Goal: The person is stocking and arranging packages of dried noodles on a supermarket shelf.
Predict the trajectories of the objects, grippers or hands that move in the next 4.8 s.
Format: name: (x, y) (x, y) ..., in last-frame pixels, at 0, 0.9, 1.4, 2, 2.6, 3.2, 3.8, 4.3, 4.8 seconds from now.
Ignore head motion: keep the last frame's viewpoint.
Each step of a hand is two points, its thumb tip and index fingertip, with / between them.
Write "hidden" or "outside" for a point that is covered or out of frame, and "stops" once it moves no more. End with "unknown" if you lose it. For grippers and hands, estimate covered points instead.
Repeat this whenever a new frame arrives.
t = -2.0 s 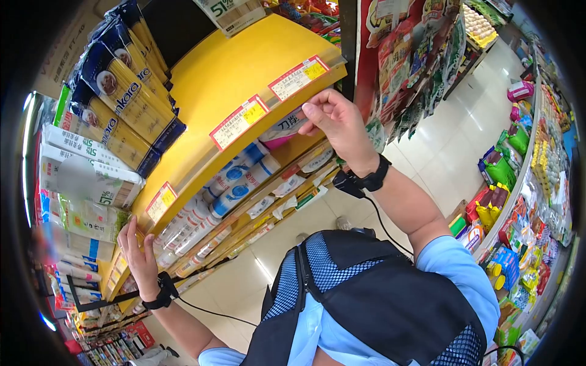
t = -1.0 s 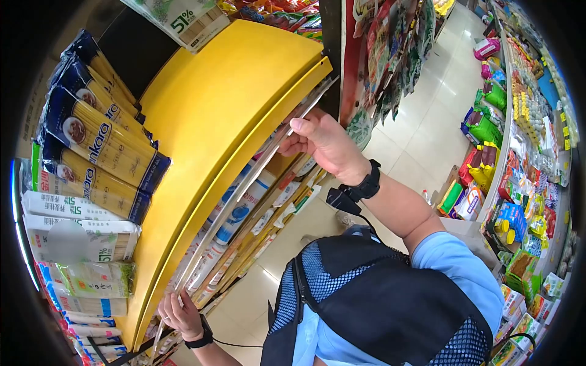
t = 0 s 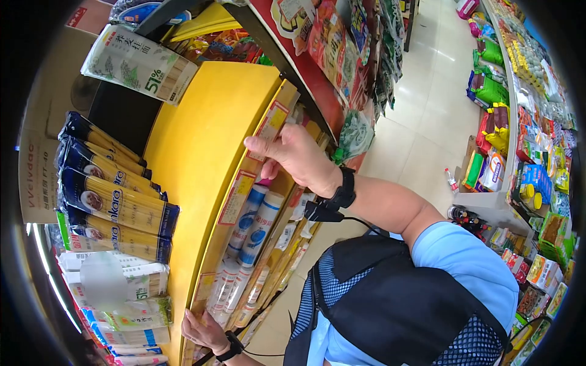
clear plastic price label strip: (220, 236) (217, 243) (215, 246) (217, 243) (221, 234) (217, 241) (211, 276) (206, 292) (196, 311)
left hand: (201, 311)/(184, 310) (212, 274)/(194, 272) (211, 272)/(194, 270) (216, 264)/(194, 267) (216, 265)/(196, 264) (216, 268)/(197, 264) (218, 271)/(198, 268) (194, 346)/(180, 351) (191, 362)/(179, 365)
right hand: (252, 137)/(243, 140) (255, 120)/(249, 112) (274, 88)/(256, 92) (268, 89)/(264, 89) (274, 81)/(265, 86) (275, 74)/(255, 79) (271, 76)/(267, 72) (304, 55)/(303, 34) (283, 106)/(272, 74)

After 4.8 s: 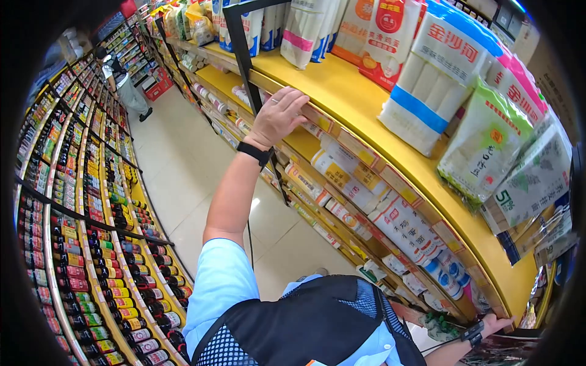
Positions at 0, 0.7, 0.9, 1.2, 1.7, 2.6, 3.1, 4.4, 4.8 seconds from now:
clear plastic price label strip: (403, 188) (401, 189) (399, 191) (399, 189) (423, 213) (451, 251) (438, 232) (441, 227) (434, 228)
left hand: (303, 119)/(307, 96) (272, 72)/(276, 75) (271, 70)/(270, 69) (270, 70)/(266, 72) (268, 65)/(274, 68) (277, 90)/(286, 89) (286, 92)/(290, 91) (311, 112)/(321, 113) (363, 144)/(369, 146)
right hand: (499, 314)/(514, 313) (510, 315)/(513, 309) (514, 314)/(513, 307) (514, 316)/(514, 308) (515, 314)/(514, 308) (513, 318)/(515, 311) (512, 319)/(512, 308) (517, 317)/(518, 304) (516, 316)/(516, 307)

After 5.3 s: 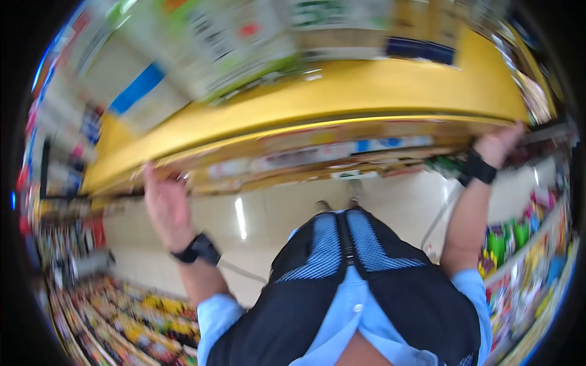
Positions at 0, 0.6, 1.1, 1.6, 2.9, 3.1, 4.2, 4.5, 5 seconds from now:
clear plastic price label strip: (316, 135) (318, 123) (298, 114) (297, 105) (307, 135) (305, 118) (304, 81) (313, 99) (320, 100)
left hand: (144, 172)/(150, 159) (144, 172)/(150, 155) (145, 173)/(149, 156) (141, 169)/(151, 150) (189, 198)/(182, 197) (175, 200)/(158, 200) (174, 154)/(165, 142) (172, 157)/(170, 142) (182, 157)/(174, 139)
right hand: (517, 118)/(509, 105) (517, 128)/(510, 127) (518, 122)/(508, 119) (520, 124)/(513, 120) (521, 152)/(515, 146) (531, 144)/(527, 138) (524, 124)/(522, 119) (517, 124)/(513, 125) (494, 129)/(511, 109)

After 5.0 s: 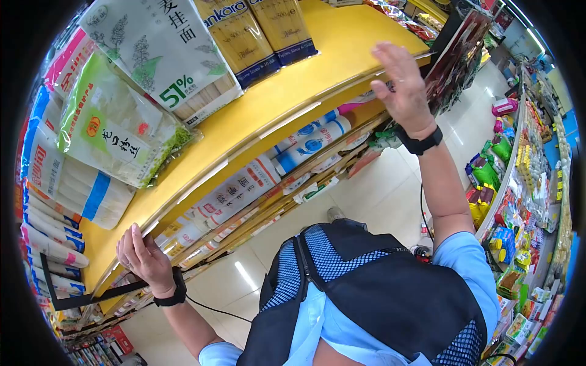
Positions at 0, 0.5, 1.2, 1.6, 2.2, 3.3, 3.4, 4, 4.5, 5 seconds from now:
clear plastic price label strip: (252, 142) (234, 144) (233, 153) (233, 153) (214, 139) (211, 149) (211, 149) (211, 160) (216, 159) (210, 162)
left hand: (145, 235)/(134, 224) (138, 227)/(127, 213) (143, 242)/(118, 242) (226, 247)/(221, 242) (124, 243)/(121, 242) (133, 232)/(111, 219) (142, 234)/(115, 219) (148, 238)/(119, 219) (149, 235)/(125, 223) (145, 235)/(128, 216)
right hand: (372, 80)/(381, 51) (352, 72)/(357, 45) (368, 83)/(380, 50) (377, 115)/(386, 87) (355, 68)/(364, 61) (338, 90)/(329, 38) (338, 93)/(329, 41) (336, 99)/(332, 50) (334, 100)/(330, 58) (330, 101)/(327, 60)

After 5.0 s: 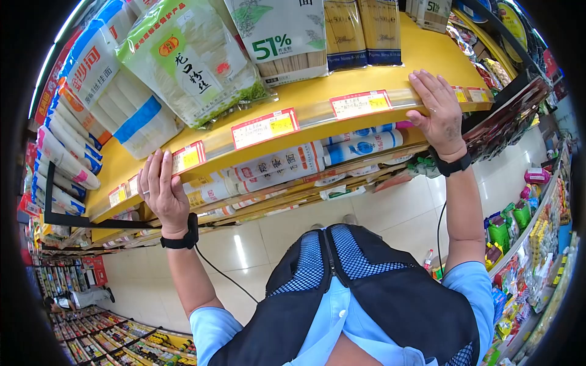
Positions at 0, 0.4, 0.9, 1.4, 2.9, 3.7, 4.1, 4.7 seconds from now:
clear plastic price label strip: (270, 127) (351, 112) stops
white buckwheat noodle pack: (432, 13) (432, 13) (432, 13) outside outside (457, 15) (464, 5) outside
left hand: (178, 175)/(166, 151) (169, 186)/(147, 160) (249, 19)/outside outside (200, 174)/(198, 152) unknown
right hand: (404, 113)/(412, 76) (438, 111)/(454, 72) (502, 9)/(501, 7) outside outside unknown

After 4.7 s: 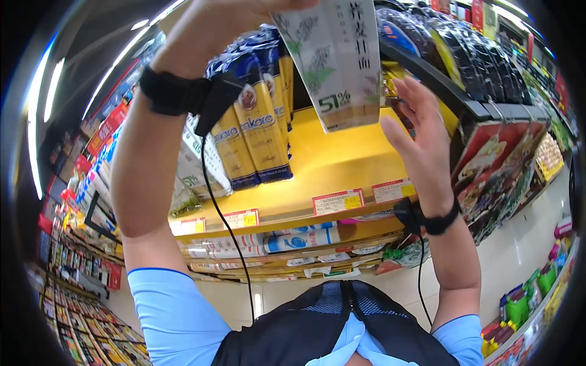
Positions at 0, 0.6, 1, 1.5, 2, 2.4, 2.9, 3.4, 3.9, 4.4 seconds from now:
white buckwheat noodle pack: (334, 55) (230, 124) (228, 137) (228, 136) (228, 136) (228, 136) (228, 136) (228, 136) (228, 136) hidden
white buckwheat noodle pack: (356, 52) (356, 52) (357, 58) (363, 59) (352, 62) (266, 116) (217, 152) (220, 139) (204, 143) (204, 143)
white buckwheat noodle pack: hidden hidden hidden hidden (350, 46) (350, 46) (350, 46) (354, 62) (344, 58) (200, 155)
left hand: (314, 1)/outside (205, 88)/(209, 73) (190, 96)/(195, 73) (192, 221)/(189, 195) (204, 235)/(197, 221) (210, 220)/(199, 198) (230, 213)/(227, 193) (229, 212)/(223, 194) (217, 218)/(209, 203) (212, 211)/(188, 165)
right hand: (381, 120)/(400, 81) (315, 88)/(333, 47) (335, 31)/(351, 3) (337, 45)/(341, 13) (313, 46)/(322, 14) (175, 73)/(204, 38) (177, 131)/(199, 93) (319, 41)/(341, 22) (304, 30)/(334, 5) (120, 131)/(161, 100)

